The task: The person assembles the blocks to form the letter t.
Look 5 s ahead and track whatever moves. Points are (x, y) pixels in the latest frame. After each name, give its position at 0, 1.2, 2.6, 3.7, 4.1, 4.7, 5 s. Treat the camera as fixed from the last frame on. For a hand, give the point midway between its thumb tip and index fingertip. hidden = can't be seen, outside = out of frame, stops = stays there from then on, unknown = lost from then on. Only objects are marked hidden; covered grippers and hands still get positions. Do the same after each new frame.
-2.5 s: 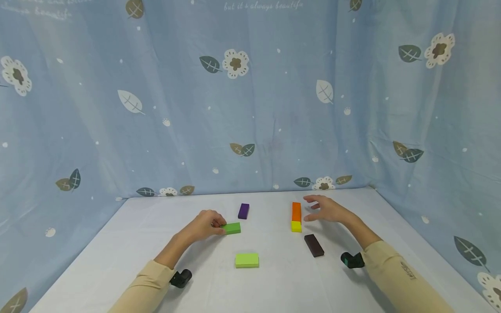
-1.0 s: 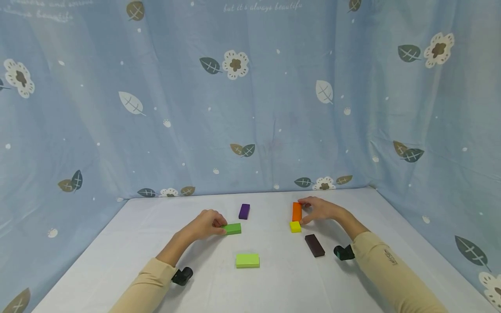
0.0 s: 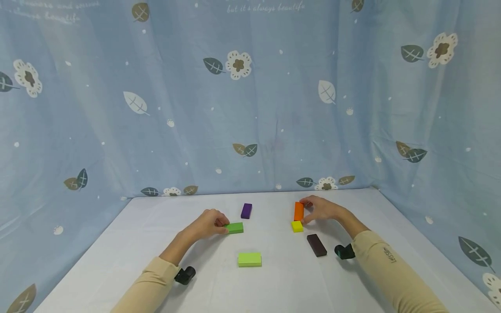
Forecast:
long orange block: (299, 211) (298, 211) (297, 209) (288, 209) (285, 210) (279, 215) (278, 217)
right hand: (300, 214) (300, 213) (297, 211) (288, 211) (284, 213) (279, 217) (277, 219)

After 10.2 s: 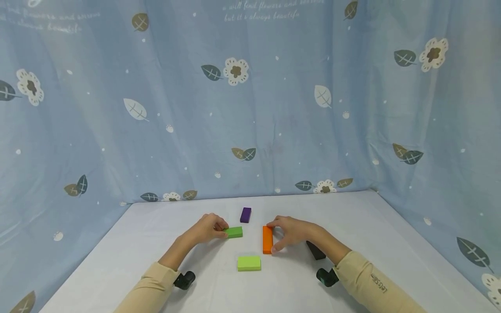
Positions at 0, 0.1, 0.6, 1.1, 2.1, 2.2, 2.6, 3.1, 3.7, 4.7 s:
green block: (233, 232) (233, 233) (234, 233) (234, 233) (238, 230) (238, 230) (239, 229) (240, 227) (245, 224) (252, 223)
left hand: (224, 235) (224, 235) (225, 236) (226, 237) (230, 233) (230, 233) (230, 231) (231, 229) (236, 227) (244, 225)

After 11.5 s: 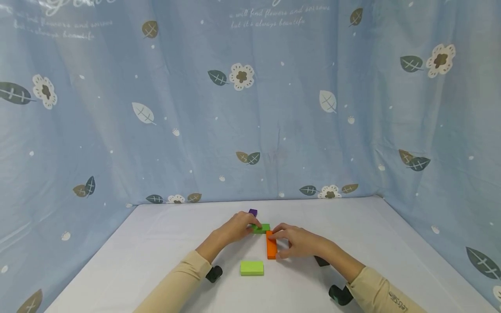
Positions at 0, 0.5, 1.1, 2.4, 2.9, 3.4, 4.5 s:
right hand: (270, 251) (270, 250) (265, 250) (256, 270) (257, 272) (258, 272) (261, 267)

